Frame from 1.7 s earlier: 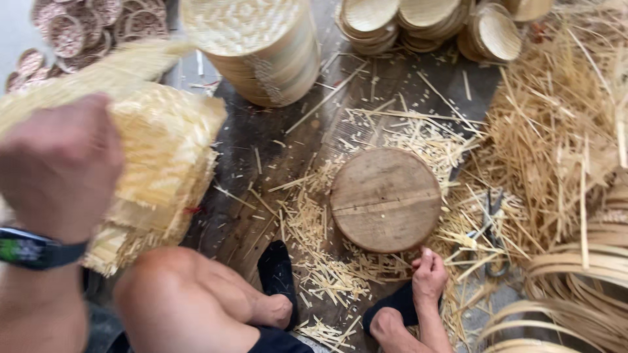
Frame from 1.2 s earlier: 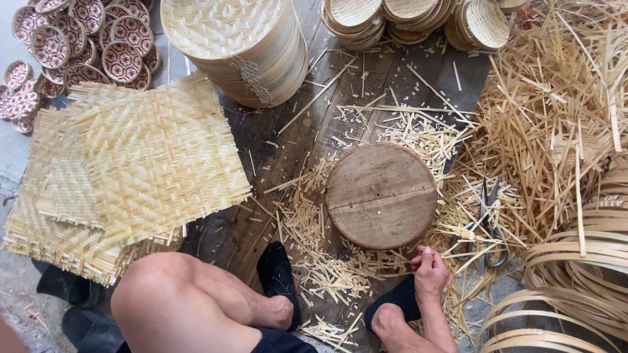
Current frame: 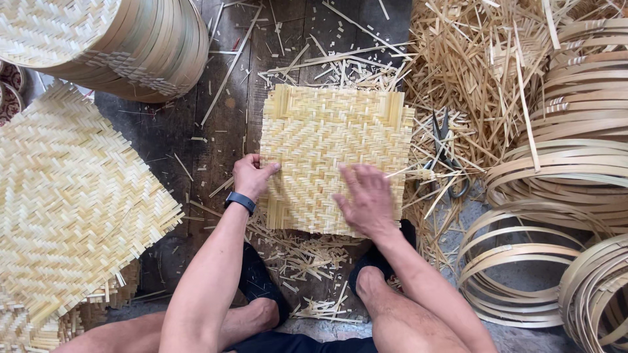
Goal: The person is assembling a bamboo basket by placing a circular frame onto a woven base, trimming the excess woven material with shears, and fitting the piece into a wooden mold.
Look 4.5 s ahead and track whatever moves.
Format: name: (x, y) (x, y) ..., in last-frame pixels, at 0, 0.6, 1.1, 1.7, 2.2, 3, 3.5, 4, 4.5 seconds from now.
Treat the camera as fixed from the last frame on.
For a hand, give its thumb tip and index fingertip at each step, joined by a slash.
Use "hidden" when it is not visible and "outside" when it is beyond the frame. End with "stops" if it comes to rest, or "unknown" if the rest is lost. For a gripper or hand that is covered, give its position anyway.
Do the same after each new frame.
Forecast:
square woven bamboo mat: (336, 159) (362, 154) (335, 159) (340, 152) stops
bamboo hoop frame: hidden hidden hidden hidden outside (453, 192) (402, 300) (369, 204) (361, 178)
left hand: (277, 165)/(265, 161) (309, 188)/(309, 193) (278, 168)/(271, 160) (330, 206)/(321, 154) (334, 206)/(322, 152) (347, 112)/(365, 111) (337, 138)/(336, 205) (281, 133)/(313, 143) (270, 108)/(277, 136)
right hand: (336, 195)/(345, 167) (336, 198)/(340, 170) (334, 200)/(336, 170) (362, 183)/(369, 157) outside outside (342, 208)/(367, 202) (440, 128)/(447, 111) (488, 131)/(457, 134)

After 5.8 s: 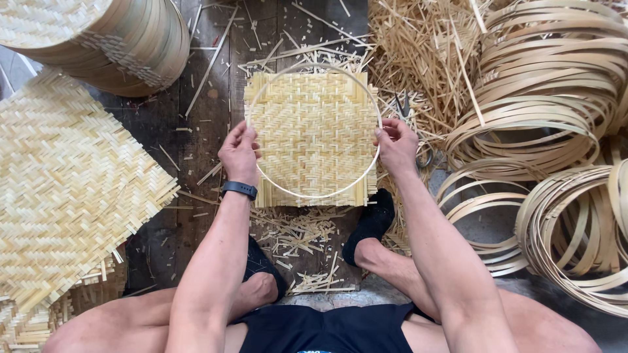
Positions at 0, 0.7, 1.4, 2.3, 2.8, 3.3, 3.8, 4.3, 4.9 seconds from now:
square woven bamboo mat: (312, 137) (312, 137) (312, 137) (326, 133) (325, 132) (325, 132) (324, 136) (316, 149) (307, 167)
bamboo hoop frame: (314, 130) (314, 144) (315, 146) (324, 152) (320, 153) (319, 150) (318, 145) (312, 155) (306, 172)
left hand: (252, 129)/(248, 123) (259, 146)/(253, 141) (263, 145)/(260, 145) (327, 90)/(326, 87) (328, 90)/(325, 88) (326, 86)/(325, 83) (328, 80)/(319, 89) (324, 89)/(312, 103) (318, 107)/(302, 118)
right hand: (377, 128)/(380, 120) (370, 144)/(373, 139) (369, 142)/(372, 139) (301, 195)/(308, 156) (308, 185)/(309, 155) (298, 188)/(309, 157) (337, 83)/(333, 84) (360, 103)/(355, 123) (345, 112)/(345, 138)

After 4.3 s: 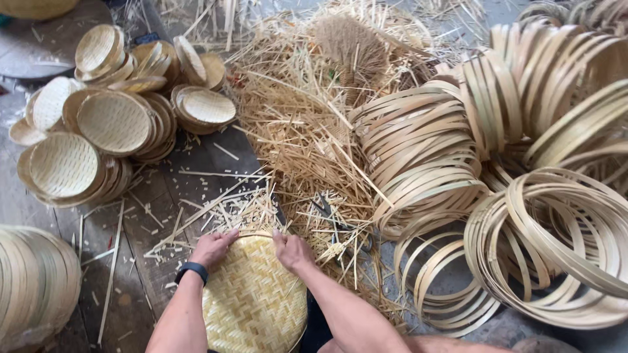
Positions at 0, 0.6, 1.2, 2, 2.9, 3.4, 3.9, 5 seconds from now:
square woven bamboo mat: (253, 294) (251, 319) (253, 326) (249, 293) (242, 322) (255, 327) (251, 336) (254, 330)
bamboo hoop frame: (253, 296) (254, 321) (256, 325) (250, 296) (243, 315) (255, 329) (252, 337) (254, 331)
round wooden mold: hidden hidden hidden hidden (244, 292) (255, 326) (251, 333) (255, 329)
left hand: (236, 232)/(230, 249) (237, 252)/(225, 269) (180, 304)/(188, 309) (176, 327)/(176, 331) (128, 327)/(161, 312) (222, 324)/(185, 333) outside/(206, 337) (231, 338)/(224, 313)
right hand: (276, 233)/(281, 248) (265, 248)/(277, 272) (183, 286)/(212, 283) (343, 282)/(357, 266) (323, 244)/(300, 258) (288, 290)/(291, 272) (261, 327)/(247, 294) (374, 335)/(374, 335)

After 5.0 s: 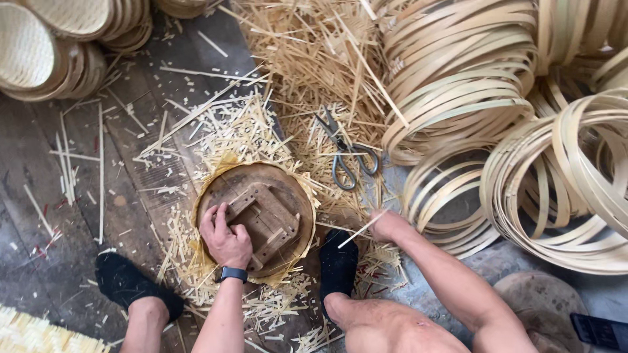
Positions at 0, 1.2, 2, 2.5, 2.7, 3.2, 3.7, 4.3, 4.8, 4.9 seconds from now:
square woven bamboo mat: (255, 222) (248, 225) stops
round wooden mold: (256, 221) (248, 225) stops
metal shears: (343, 150) (337, 157) (335, 200) (323, 200) (312, 195) (303, 188) (302, 188) (302, 185) (305, 193) (305, 192)
left hand: (233, 228)/(224, 205) (280, 213)/(235, 203) (285, 228)/(252, 199) (282, 242)/(265, 202) (282, 243)/(265, 202) (282, 243)/(264, 202) (277, 254)/(270, 210) (287, 222)/(244, 210) (290, 236)/(251, 209) (290, 237)/(251, 209)
right hand: (377, 230)/(377, 230) (348, 189)/(359, 171) (338, 212)/(350, 195) (353, 208)/(347, 204) (337, 202)/(336, 192) (328, 194)/(326, 180) (314, 186)/(323, 178) (319, 188)/(326, 184) (330, 195)/(328, 183) (328, 197)/(328, 182)

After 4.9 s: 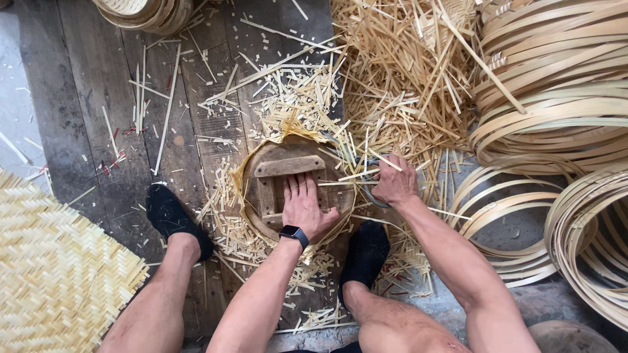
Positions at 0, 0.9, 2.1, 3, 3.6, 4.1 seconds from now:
metal shears: (360, 171) (374, 167) (350, 159) (355, 165) (361, 159) (362, 163)
left hand: (336, 211)/(305, 173) (316, 232)/(312, 183) (331, 209)/(301, 164) (333, 173)/(286, 168) (335, 190)/(292, 167) (334, 190)/(293, 166)
right hand: (382, 182)/(386, 167) (384, 167)/(392, 166) (366, 167)/(373, 157) (367, 173)/(380, 163) (375, 175)/(388, 154) (377, 184)/(390, 169)

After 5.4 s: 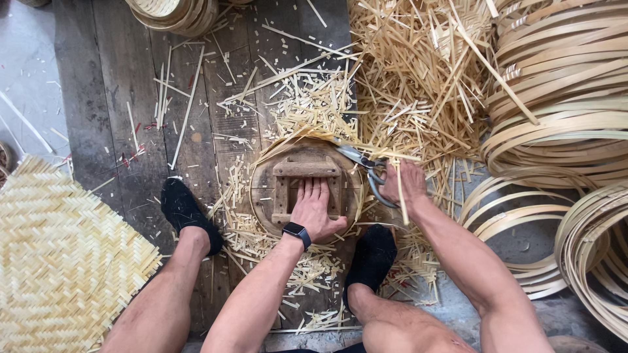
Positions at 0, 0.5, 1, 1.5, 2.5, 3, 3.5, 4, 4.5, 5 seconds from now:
bamboo hoop frame: (306, 190) (307, 193) (307, 196) (305, 192) (304, 197) (302, 200) (301, 199) (306, 194) (316, 171) (313, 177)
round wooden mold: (306, 190) (307, 192) (307, 195) (304, 191) (306, 198) (304, 201) (300, 201) (305, 196) (316, 172) (313, 177)
metal shears: (371, 167) (372, 166) (378, 170) (375, 170) (422, 157) stops
left hand: (344, 220)/(320, 177) (338, 232)/(324, 184) (325, 231)/(322, 188) (340, 198)/(298, 163) (323, 144)/(317, 135) (335, 151)/(319, 147) (256, 175)/(252, 175) (257, 214)/(258, 223) (302, 222)/(301, 225) (282, 210)/(283, 213)
right hand: (386, 176)/(393, 168) (393, 173)/(396, 178) (392, 176)/(399, 171) (390, 175)/(397, 169) (378, 193)/(382, 190) (353, 199)/(355, 200) (351, 205)/(356, 207) (354, 208)/(357, 210) (367, 196)/(368, 197) (357, 191)/(370, 177)

